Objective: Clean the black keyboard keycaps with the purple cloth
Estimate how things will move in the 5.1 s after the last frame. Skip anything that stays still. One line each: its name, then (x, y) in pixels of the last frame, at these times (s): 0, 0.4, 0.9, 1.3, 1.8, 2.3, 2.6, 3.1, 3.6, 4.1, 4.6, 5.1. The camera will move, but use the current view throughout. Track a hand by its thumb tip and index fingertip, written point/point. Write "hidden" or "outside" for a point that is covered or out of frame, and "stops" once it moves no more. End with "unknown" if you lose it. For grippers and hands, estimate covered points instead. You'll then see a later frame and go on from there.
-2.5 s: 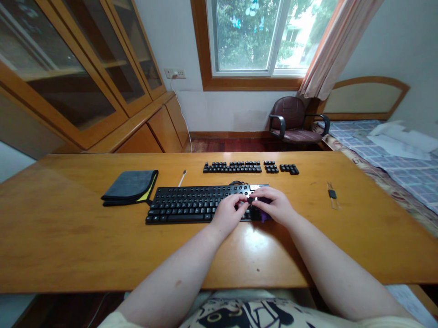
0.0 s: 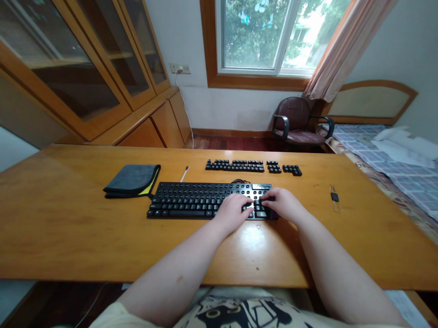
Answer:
purple cloth: (274, 214) (273, 214) (280, 214) (279, 212) (286, 183) (286, 183) (285, 184) (281, 184) (259, 203) (260, 186) (254, 195) (251, 201)
small black keycap: (295, 173) (295, 173) (295, 173) (295, 173) (295, 174) (293, 174) (293, 176) (283, 173) (250, 196) (248, 194) (243, 191) (247, 194)
left hand: (252, 209)/(255, 203) (252, 210)/(254, 203) (254, 218)/(257, 202) (253, 218)/(256, 201) (253, 216)/(256, 203) (253, 216)/(256, 202) (253, 216)/(256, 203) (252, 207)/(253, 197) (250, 202)/(249, 193) (246, 197)/(247, 191) (244, 196)/(242, 187) (247, 199)/(245, 191)
right hand: (264, 203)/(260, 200) (264, 204)/(261, 201) (261, 201)/(264, 196) (262, 199)/(268, 195) (292, 177)/(298, 170) (291, 177)/(294, 173) (289, 176)/(293, 174) (281, 175)/(281, 172) (252, 202)/(248, 199) (264, 191)/(262, 182) (258, 191)/(253, 188) (251, 198)/(247, 189)

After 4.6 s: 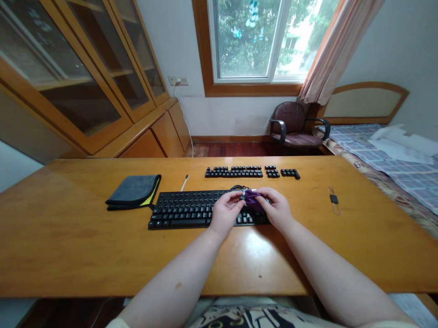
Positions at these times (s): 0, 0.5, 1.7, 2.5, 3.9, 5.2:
purple cloth: (254, 200) (252, 206) (249, 209) (254, 217) (249, 207) (256, 208)
left hand: (244, 201)/(242, 193) (247, 204)/(245, 197) (246, 205)/(244, 197) (246, 209)/(252, 203) (245, 202)/(242, 192) (247, 203)/(244, 195)
right hand: (258, 197)/(253, 193) (251, 203)/(247, 195) (252, 203)/(249, 195) (249, 203)/(248, 199) (251, 204)/(246, 194) (256, 197)/(254, 196)

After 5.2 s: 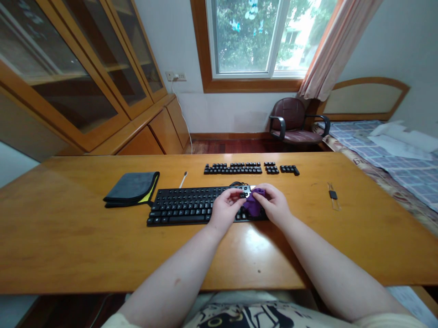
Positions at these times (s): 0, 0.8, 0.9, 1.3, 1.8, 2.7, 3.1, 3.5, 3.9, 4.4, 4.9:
purple cloth: (255, 204) (259, 200) (259, 199) (261, 211) (261, 205) (256, 209) (259, 206) (264, 211) (270, 215) (272, 211) (289, 209)
small black keycap: (243, 195) (244, 200) (244, 199) (246, 199) (244, 195) (247, 200) (246, 199) (247, 200) (250, 198) (254, 195) (265, 198)
left hand: (245, 200)/(243, 192) (246, 203)/(247, 196) (247, 204)/(247, 195) (248, 204)/(249, 195) (245, 199)/(244, 191) (249, 205)/(246, 193) (249, 204)/(243, 191) (249, 205)/(244, 198) (250, 205)/(249, 197) (248, 204)/(248, 199) (254, 222)/(254, 199)
right hand: (255, 194)/(253, 192) (248, 203)/(248, 197) (248, 202)/(248, 197) (249, 199)/(248, 197) (260, 192)/(253, 192) (252, 201)/(251, 201) (256, 192)/(256, 191) (251, 203)/(248, 197) (254, 196)/(248, 193) (256, 196)/(253, 192) (269, 199)/(265, 197)

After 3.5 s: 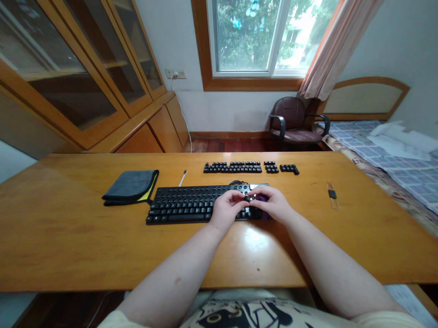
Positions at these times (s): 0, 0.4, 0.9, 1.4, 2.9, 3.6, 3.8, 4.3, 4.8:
purple cloth: (264, 210) (269, 214) (272, 210) (288, 208) (287, 210) (293, 186) (293, 186) (295, 188) (261, 202)
small black keycap: (247, 199) (250, 197) (254, 194) (265, 197) (265, 201) (266, 202) (266, 202) (266, 202) hidden
long black keycap: (296, 170) (296, 170) (296, 170) (296, 170) (296, 170) (297, 170) (299, 171) (303, 170) (246, 193)
left hand: (249, 204)/(244, 197) (249, 204)/(248, 196) (247, 203)/(248, 198) (254, 221)/(254, 198) (252, 221)/(254, 199) (252, 219)/(254, 198) (251, 219)/(253, 198) (251, 210)/(251, 196) (249, 199)/(247, 192)
right hand: (250, 202)/(248, 196) (253, 195)/(247, 192) (256, 195)/(252, 191) (268, 198)/(264, 196) (265, 203)/(269, 192) (296, 173)/(302, 169) (295, 173)/(302, 168) (303, 173)/(310, 171) (252, 198)/(254, 192)

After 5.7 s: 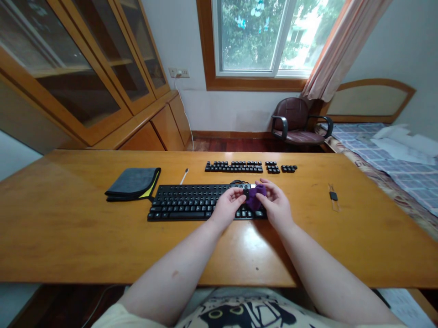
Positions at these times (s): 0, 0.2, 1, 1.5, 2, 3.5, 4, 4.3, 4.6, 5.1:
purple cloth: (255, 197) (256, 199) (250, 198) (252, 212) (252, 206) (254, 207) (251, 203) (257, 204) (253, 207) (257, 207)
long black keycap: (246, 192) (247, 194) (245, 194) (248, 197) (246, 197) (242, 191) (246, 196) (245, 196) (247, 200) (249, 200)
left hand: (247, 196)/(244, 192) (249, 197)/(246, 194) (247, 196)/(244, 194) (249, 202)/(249, 198) (247, 203)/(251, 199) (244, 193)/(243, 190) (249, 199)/(252, 197) (246, 198)/(247, 195) (252, 204)/(254, 202) (250, 202)/(252, 199)
right hand: (259, 194)/(260, 185) (259, 196)/(255, 191) (250, 203)/(249, 201) (253, 198)/(257, 199) (252, 199)/(251, 197) (257, 198)/(254, 192) (251, 206)/(247, 201) (260, 199)/(256, 193) (254, 204)/(248, 201) (258, 202)/(253, 200)

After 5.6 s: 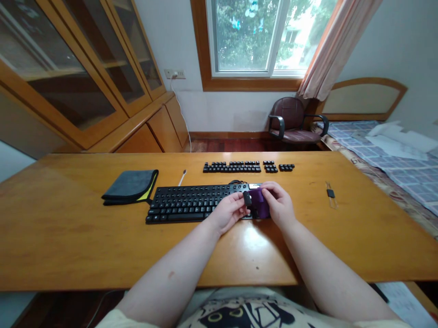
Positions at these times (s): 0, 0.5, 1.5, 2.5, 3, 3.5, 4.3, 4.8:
purple cloth: (259, 203) (264, 206) (289, 206) (285, 208) (287, 211) (289, 214) (285, 212) hidden
long black keycap: (247, 198) (248, 201) (269, 194) (269, 197) stops
right hand: (264, 191)/(261, 191) (253, 206)/(249, 192) (274, 196)/(269, 188) (274, 202)/(266, 195) (273, 202)/(265, 196) (272, 199)/(268, 193) (270, 198)/(268, 199) (291, 181)/(294, 178)

